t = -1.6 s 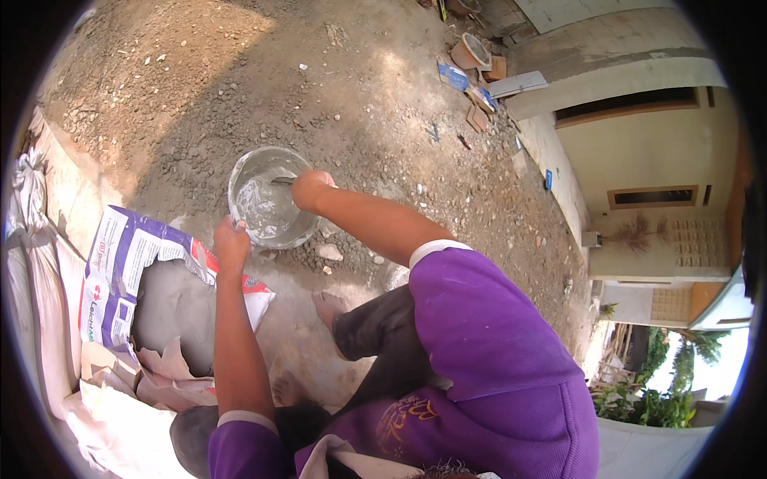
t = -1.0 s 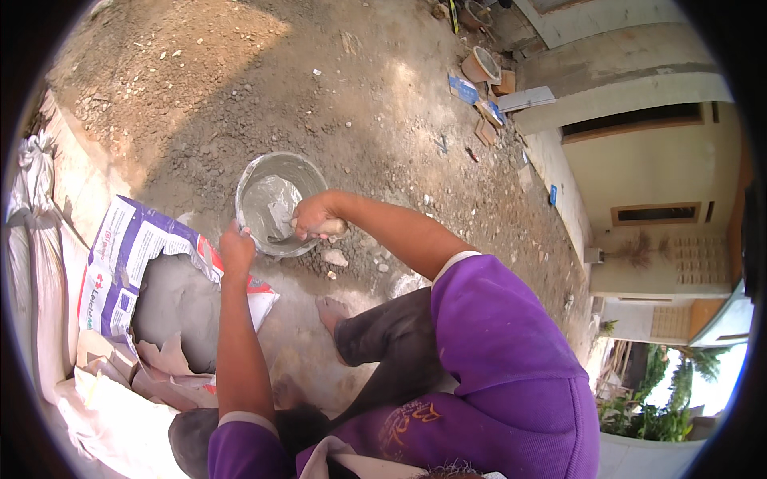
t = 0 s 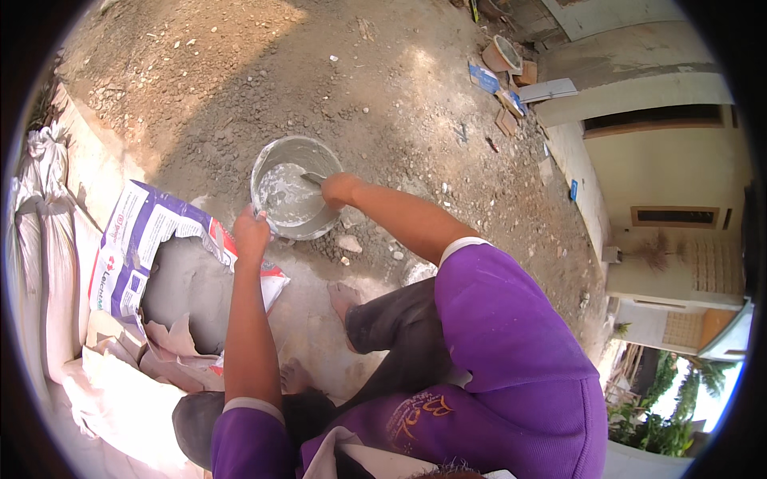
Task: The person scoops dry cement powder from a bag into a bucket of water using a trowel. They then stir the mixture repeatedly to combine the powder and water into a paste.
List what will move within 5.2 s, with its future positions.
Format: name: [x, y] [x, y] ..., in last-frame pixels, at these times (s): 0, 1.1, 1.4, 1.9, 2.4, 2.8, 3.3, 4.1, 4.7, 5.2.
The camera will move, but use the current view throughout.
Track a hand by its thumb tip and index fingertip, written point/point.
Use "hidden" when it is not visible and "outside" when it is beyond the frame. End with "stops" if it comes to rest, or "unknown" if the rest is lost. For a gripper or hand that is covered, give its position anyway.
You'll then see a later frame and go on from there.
metal trowel with wooden handle: [316, 180] [293, 210] [303, 218] [301, 218] [292, 216] [295, 222] [281, 186] [315, 185] [300, 207] [286, 215]
right hand: [337, 202]/[336, 198] [328, 212]/[324, 212] [333, 219]/[331, 217] [332, 223]/[328, 222] [298, 225]/[302, 226] [323, 236]/[326, 234] [309, 203]/[309, 203] [339, 201]/[341, 199] [319, 221]/[320, 216] [317, 228]/[317, 228]

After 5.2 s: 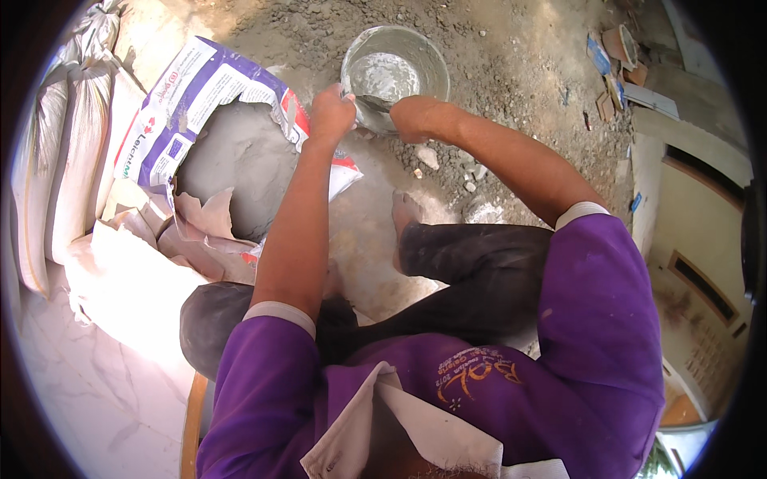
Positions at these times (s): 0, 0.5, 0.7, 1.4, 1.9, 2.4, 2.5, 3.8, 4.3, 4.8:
metal trowel with wooden handle: [382, 105] [400, 65] [394, 85] [409, 69] [402, 119] [411, 74] [413, 87] [380, 113] [425, 84] [408, 94]
right hand: [414, 129]/[412, 129] [427, 90]/[426, 90] [421, 112]/[420, 112] [436, 98]/[432, 95] [443, 138]/[440, 139] [435, 99]/[433, 99] [434, 110]/[433, 111] [407, 138]/[410, 135] [456, 108]/[454, 108] [433, 116]/[430, 112]

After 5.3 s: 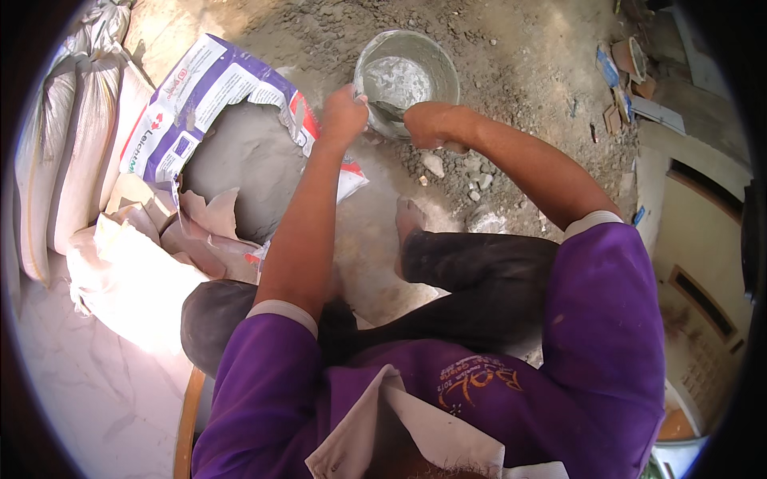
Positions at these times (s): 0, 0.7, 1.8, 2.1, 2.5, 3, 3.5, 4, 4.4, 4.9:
gray plastic bucket: [406, 84] [392, 86] stops
metal trowel with wooden handle: [395, 113] [450, 102] [518, 156] [354, 91] [271, 117] [262, 162] [273, 200] [262, 177] [338, 129] [415, 88]
left hand: [363, 98]/[361, 99] [338, 103]/[334, 100] [337, 103]/[329, 101] [204, 39]/[183, 43] [61, 94]/[63, 79] unknown
right hand: [427, 135]/[426, 136] [488, 128]/[484, 121] [531, 178]/[531, 179] [405, 123]/[414, 114] [311, 145]/[312, 135] [283, 168]/[297, 161] [282, 211]/[293, 200] [282, 169]/[299, 162] [384, 124]/[399, 129] [441, 106]/[453, 108]

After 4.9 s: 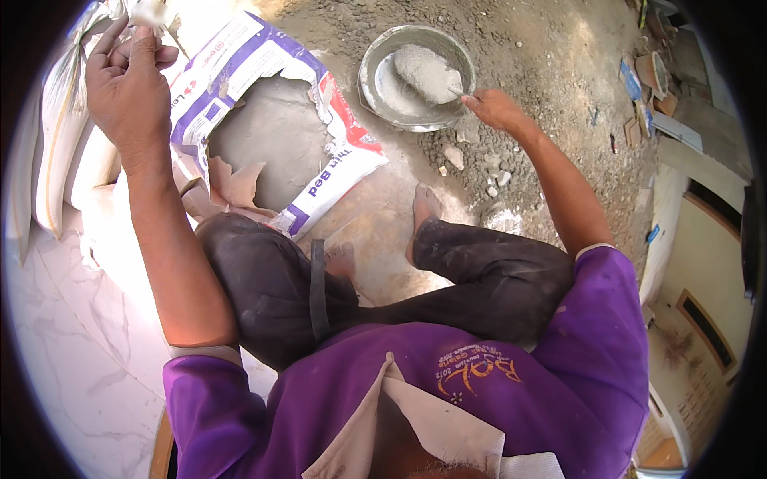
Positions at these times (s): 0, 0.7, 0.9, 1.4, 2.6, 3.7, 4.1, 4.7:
gray plastic bucket: [417, 78] [417, 78] [413, 78] [430, 84] stops
metal trowel with wooden handle: [440, 80] [436, 92] [438, 70] [444, 66] [444, 64] [433, 110] [433, 105] [445, 51]
left hand: [147, 28]/[133, 26] [340, 69]/[323, 63] [357, 74]/[348, 67] [378, 91]/[370, 74] [388, 91]/[382, 73] [389, 92]/[381, 79] [386, 89]/[381, 76] [381, 89]/[375, 75]
right hand: [464, 99]/[475, 103] [460, 115]/[458, 112] [455, 108]/[456, 104] [462, 98]/[464, 94] [463, 97]/[462, 97] [442, 120]/[443, 122] [465, 122]/[463, 119] [465, 79]/[461, 79]

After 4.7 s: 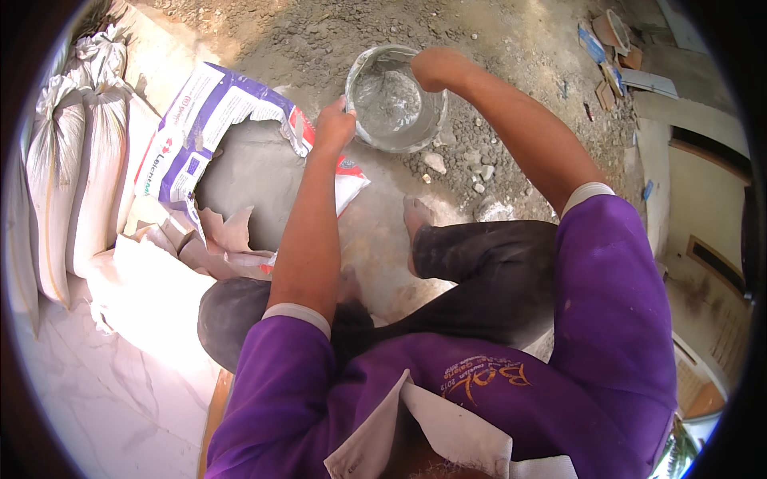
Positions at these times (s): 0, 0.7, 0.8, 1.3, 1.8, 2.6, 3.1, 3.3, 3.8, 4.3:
metal trowel with wooden handle: [404, 62] [434, 112] [421, 125] [392, 105] [393, 119] [408, 95] [418, 124] [421, 115] [403, 118] [394, 100]
left hand: [350, 111]/[343, 98] [363, 111]/[353, 96] [358, 113]/[348, 98] [353, 110]/[346, 96] [355, 110]/[348, 96] [358, 108]/[350, 95] [359, 109]/[352, 92] [361, 108]/[353, 92] [356, 110]/[349, 94] [366, 104]/[357, 89]
right hand: [429, 86]/[425, 86] [455, 131]/[453, 133] [437, 145]/[438, 146] [422, 130]/[421, 128] [427, 129]/[428, 129] [430, 126]/[425, 118] [431, 136]/[436, 136] [433, 132]/[437, 132] [420, 136]/[418, 136] [415, 122]/[420, 123]

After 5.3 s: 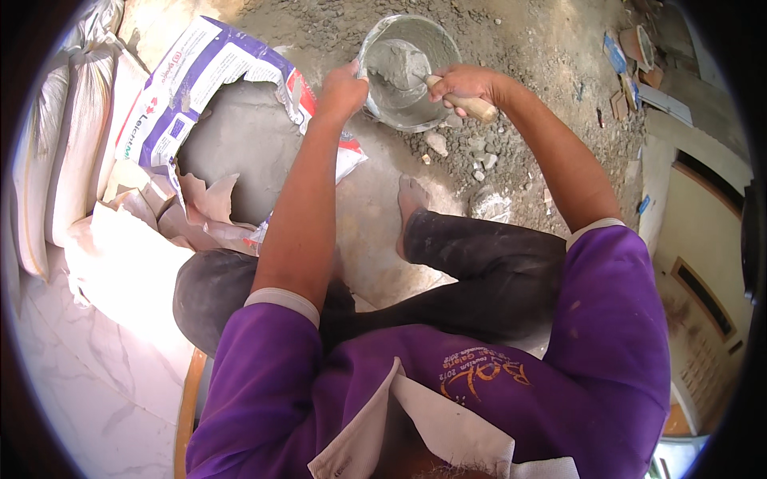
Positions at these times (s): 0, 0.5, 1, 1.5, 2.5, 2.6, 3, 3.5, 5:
metal trowel with wooden handle: [417, 74] [429, 72] [424, 96] [404, 96] [401, 111] [429, 116] [414, 104] [388, 90] [460, 88]
left hand: [361, 80]/[354, 65] [362, 81]/[357, 72] [361, 76]/[352, 61] [367, 74]/[359, 62] [357, 77]/[350, 66] [357, 77]/[351, 66] [369, 79]/[361, 64] [366, 79]/[357, 67] [339, 77]/[342, 67]
right hand: [431, 97]/[430, 95] [457, 94]/[450, 91] [453, 120]/[449, 117] [433, 128]/[434, 127] [434, 153]/[430, 146] [469, 150]/[467, 150] [431, 138]/[436, 132] [420, 131]/[419, 124] [503, 112]/[498, 107]

